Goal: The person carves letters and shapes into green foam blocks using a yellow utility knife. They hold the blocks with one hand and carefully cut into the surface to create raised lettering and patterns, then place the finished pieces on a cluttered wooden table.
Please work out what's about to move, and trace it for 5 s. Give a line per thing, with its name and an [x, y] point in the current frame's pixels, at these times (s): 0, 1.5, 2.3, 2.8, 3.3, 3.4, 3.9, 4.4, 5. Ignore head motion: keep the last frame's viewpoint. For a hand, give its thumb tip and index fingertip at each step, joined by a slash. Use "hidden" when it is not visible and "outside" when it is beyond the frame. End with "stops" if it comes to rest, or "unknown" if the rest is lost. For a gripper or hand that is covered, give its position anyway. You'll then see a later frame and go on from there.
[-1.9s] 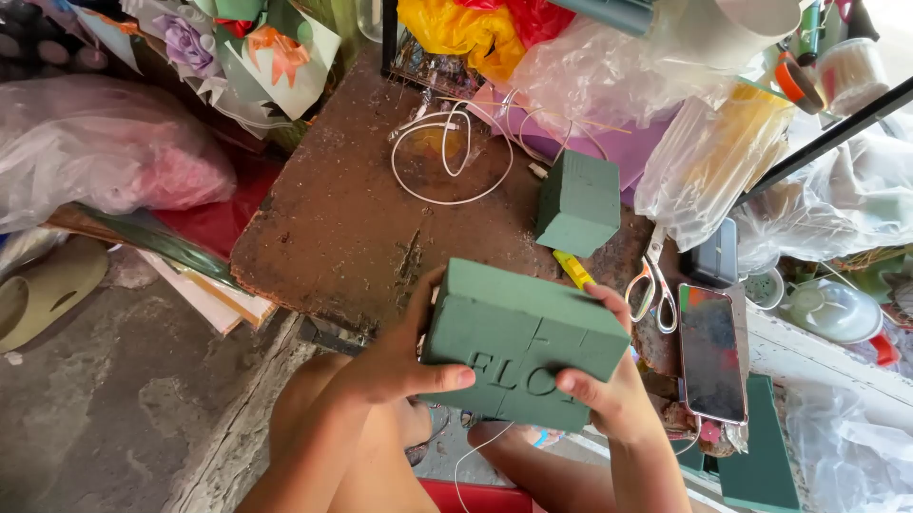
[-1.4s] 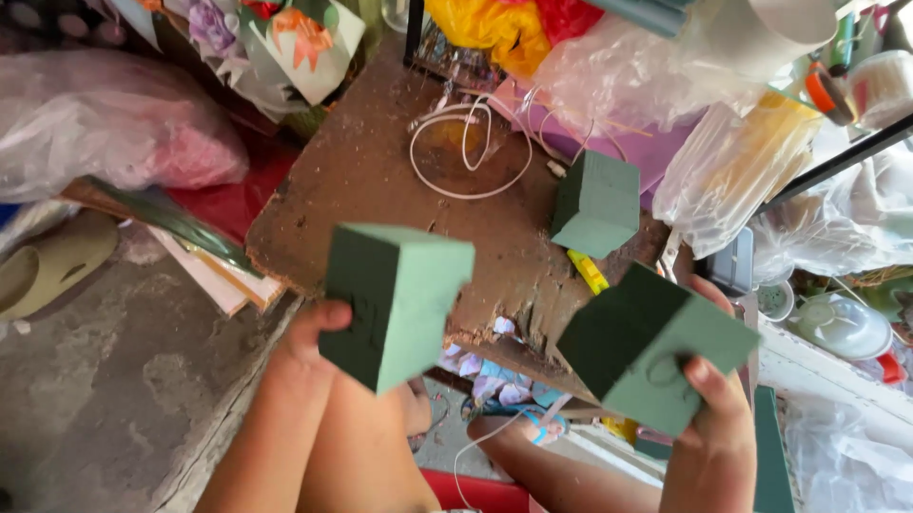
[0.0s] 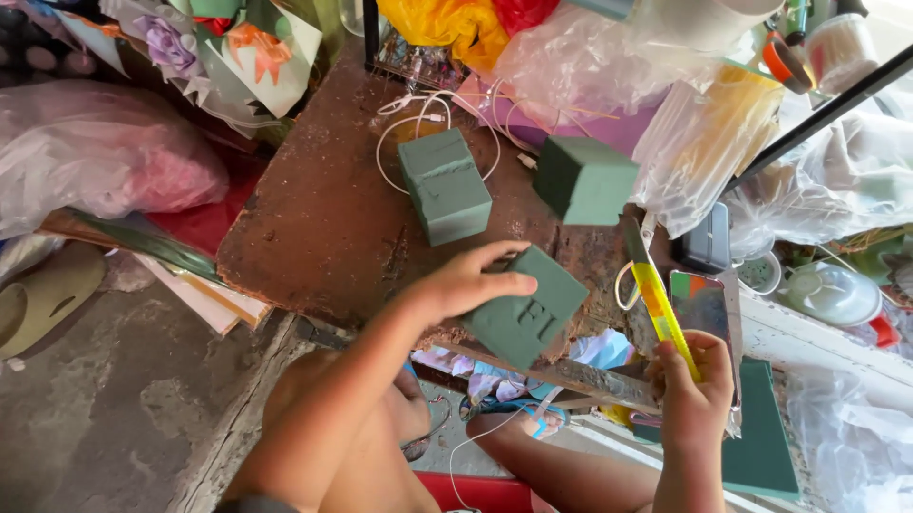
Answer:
green foam block marked FL: [525, 305] [534, 281] [534, 281] [534, 276] [523, 302] [526, 293] [519, 259] stops
green foam block with a ridged face: [444, 185] [444, 185] [424, 184] [406, 189] stops
yellow utility knife: [658, 304] [671, 347] [664, 353] [661, 360] [611, 356] [614, 334] [600, 243] [629, 400] [578, 312]
left hand: [532, 284]/[532, 247] [493, 277]/[467, 230] [427, 226]/[385, 162] [521, 313]/[495, 236] [472, 312]/[494, 236] [475, 307]/[506, 232] [477, 306]/[456, 217] [560, 386]/[558, 372] [523, 310]/[490, 233]
right hand: [665, 343]/[675, 343] [660, 385]/[665, 367] [656, 389]/[661, 369] [655, 399]/[661, 377] [598, 388]/[590, 379] [598, 369]/[596, 350] [608, 283]/[604, 273] [622, 417]/[612, 391] [601, 361]/[604, 332]

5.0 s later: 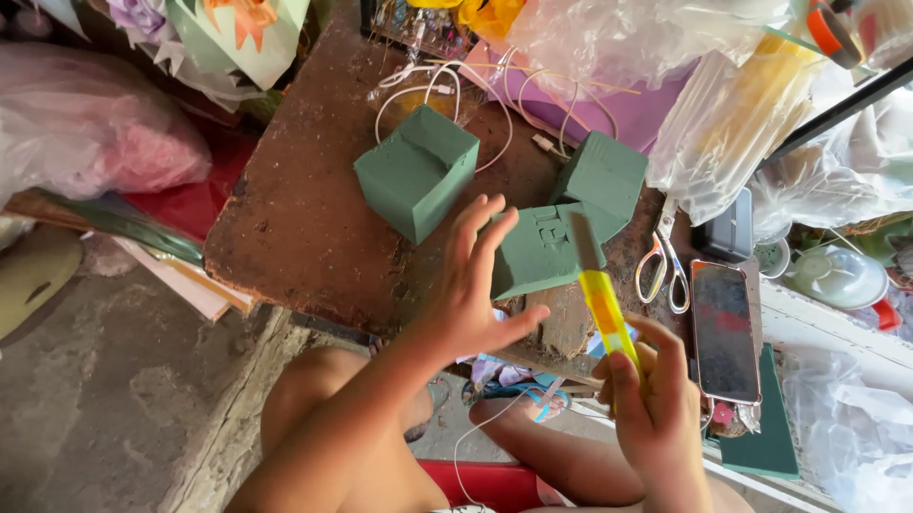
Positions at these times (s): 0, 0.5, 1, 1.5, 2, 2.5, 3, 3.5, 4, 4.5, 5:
green foam block marked FL: [545, 249] [537, 248] [534, 248] [541, 254] [520, 254] stops
yellow utility knife: [605, 306] [582, 268] [587, 270] [660, 325] [579, 299] [575, 285] [565, 285] [570, 293] [574, 307] [567, 279] [559, 277]
left hand: [547, 305]/[513, 221] [532, 289]/[494, 208] [528, 289]/[495, 214] [521, 295]/[485, 236] [512, 297]/[477, 220] stops
right hand: [627, 358]/[631, 327] [613, 318]/[600, 268] [622, 322]/[604, 273] [675, 381]/[694, 344] [605, 351]/[598, 311] [608, 334]/[593, 289] [599, 332]/[581, 286] [613, 346]/[589, 299] [611, 358]/[593, 316] [610, 327]/[584, 284] [602, 326]/[575, 280]

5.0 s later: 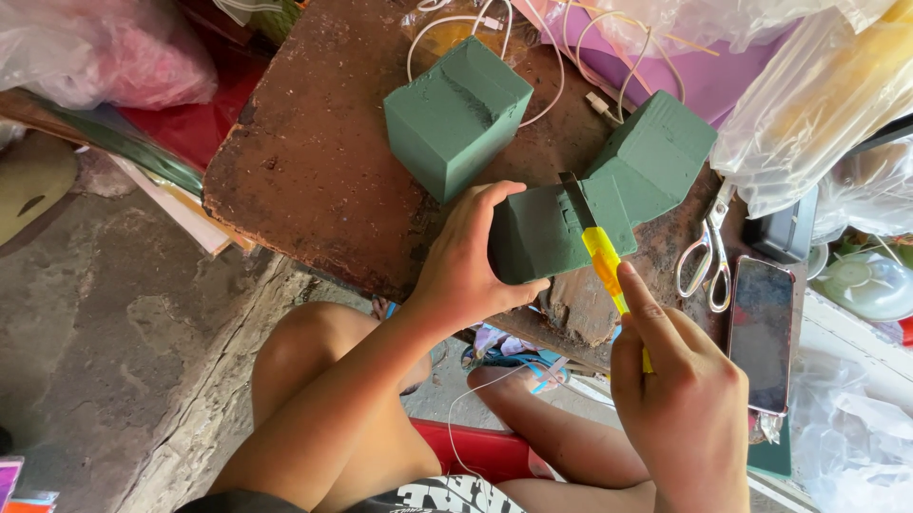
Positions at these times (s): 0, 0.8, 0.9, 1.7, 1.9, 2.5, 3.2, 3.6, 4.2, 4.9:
green foam block marked FL: [556, 229] [563, 230] [563, 230] [565, 230] [563, 228] [553, 205] [605, 272] [641, 250] [552, 203] [557, 222]
yellow utility knife: [605, 262] [614, 293] [613, 296] [600, 300] [594, 300] [561, 311] [690, 347] [723, 329] [743, 339] [603, 297]
left hand: [540, 281]/[521, 189] [542, 280]/[523, 189] [542, 280]/[523, 189] [544, 279]/[523, 189] [544, 279]/[521, 189] [537, 260]/[496, 170] [551, 359]/[512, 268] [607, 268]/[589, 193] [510, 251]/[490, 166] [517, 259]/[519, 211]
right hand: [646, 322]/[624, 268] [660, 356]/[638, 306] [657, 357]/[637, 307] [624, 359]/[621, 319] [624, 365]/[613, 321] [590, 377]/[577, 332] [661, 378]/[661, 349] [694, 362]/[700, 324] [713, 382]/[730, 364] [623, 358]/[627, 313]

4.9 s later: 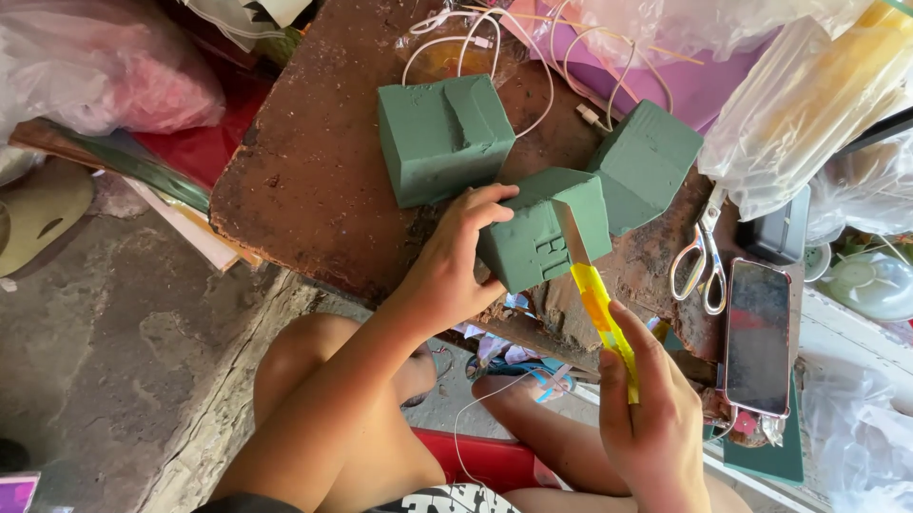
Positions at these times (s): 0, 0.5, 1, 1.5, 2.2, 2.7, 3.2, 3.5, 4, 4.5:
green foam block marked FL: [545, 228] [544, 229] [545, 231] [542, 224] [533, 207] [494, 212] [544, 283] [544, 143] [537, 140] [537, 140]
green foam block with a ridged face: [444, 138] [444, 138] [444, 138] [444, 138] [444, 138] [444, 138] [444, 138] [431, 117] [424, 115] [424, 115]
green foam block marked EX: [643, 164] [643, 164] [643, 164] [643, 164] [643, 164] [643, 164] [643, 164] [623, 142] [639, 147] [654, 165]
small green foam piece: hidden hidden hidden hidden hidden [568, 194] [568, 194] [559, 66] [545, 66] [545, 66]
yellow utility knife: [593, 299] [590, 298] [591, 309] [585, 301] [566, 284] [567, 315] [699, 375] [708, 392] [719, 407] [721, 404]
left hand: [509, 265]/[507, 218] [505, 266]/[509, 220] [506, 270]/[508, 211] [499, 269]/[499, 192] [502, 261]/[489, 179] [490, 256]/[470, 170] [514, 316]/[555, 231] [509, 179]/[539, 90] [606, 154]/[619, 135] [632, 212]/[651, 166]
right hand: [615, 358]/[616, 314] [611, 355]/[613, 313] [609, 363]/[611, 322] [602, 353]/[604, 315] [588, 333]/[582, 295] [588, 361]/[583, 320] [699, 421]/[725, 387] [706, 439]/[731, 403] [717, 454]/[743, 415] [718, 449]/[738, 415]

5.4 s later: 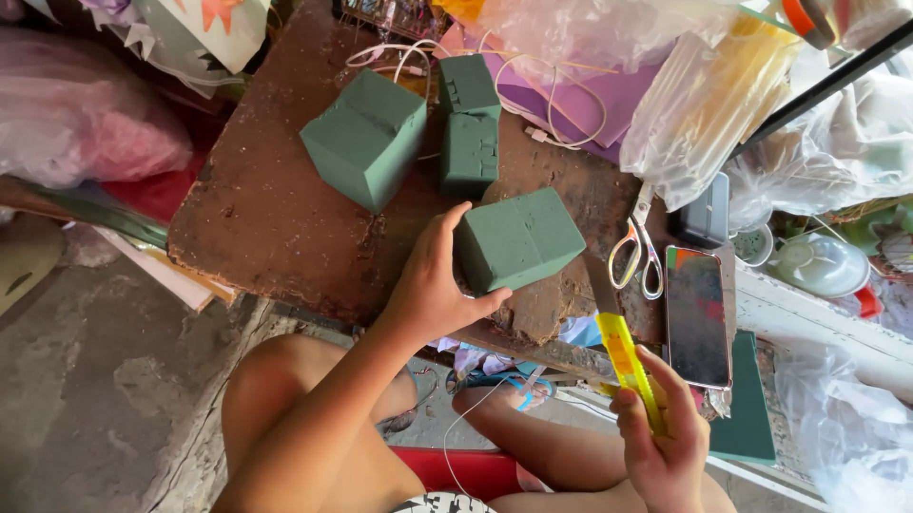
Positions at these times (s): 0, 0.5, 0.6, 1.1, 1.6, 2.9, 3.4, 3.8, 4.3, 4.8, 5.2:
green foam block marked EX: [519, 241] [534, 254] [536, 250] [534, 241] [535, 243] [536, 242] [536, 257] [545, 257] [534, 253] stops
yellow utility knife: [619, 348] [665, 360] [640, 351] [596, 308] [584, 309] [588, 307] [616, 326] [618, 362] [576, 321] stops
left hand: [506, 290]/[466, 206] [515, 343]/[501, 252] [520, 298]/[492, 238] [517, 289]/[481, 215] [520, 290]/[483, 216] [521, 290]/[483, 216] [494, 300]/[475, 225] [501, 299]/[480, 243] [498, 291]/[488, 238] stops
right hand: [629, 393]/[643, 355] [663, 405]/[684, 370] [644, 393]/[660, 356] [615, 357]/[613, 315] [608, 355]/[602, 315] [615, 354]/[605, 314] [631, 375]/[645, 345] [620, 404]/[647, 385] [587, 372]/[598, 336] [582, 369]/[595, 333] [584, 365]/[594, 331]

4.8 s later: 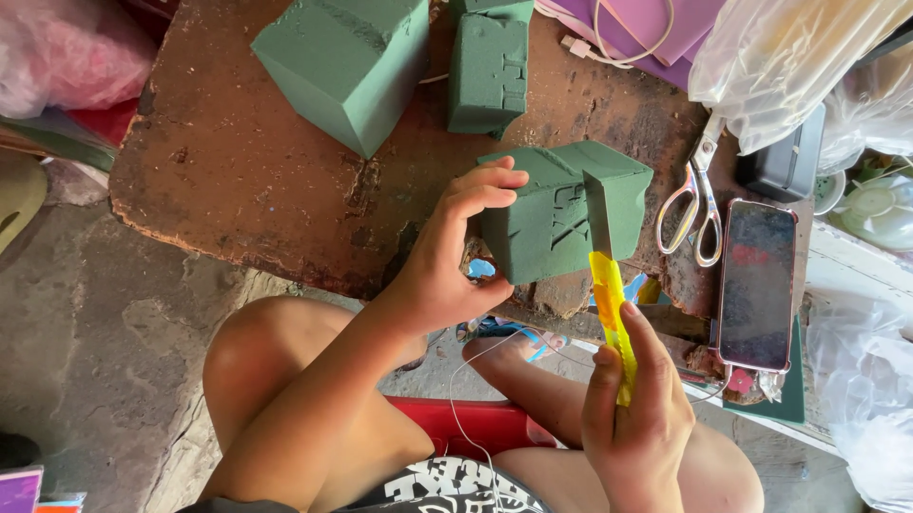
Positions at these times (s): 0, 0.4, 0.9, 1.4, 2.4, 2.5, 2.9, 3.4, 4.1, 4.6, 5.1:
yellow utility knife: [608, 292] [610, 290] [608, 296] [603, 315] [644, 359] [651, 311] [617, 249] [621, 256] [622, 295] [613, 297] [573, 303]
left hand: [514, 262]/[511, 205] [514, 259]/[509, 204] [517, 258]/[513, 203] [516, 261]/[511, 202] [526, 258]/[504, 167] [539, 269]/[511, 172] stops
right hand: [614, 355]/[634, 315] [616, 350]/[633, 312] [614, 355]/[631, 319] [612, 375]/[625, 338] [650, 421]/[679, 380] [664, 382]/[685, 337] [649, 317]/[635, 257] [660, 328]/[643, 257] [648, 366]/[645, 302] [637, 360]/[636, 309] [600, 362]/[587, 314]

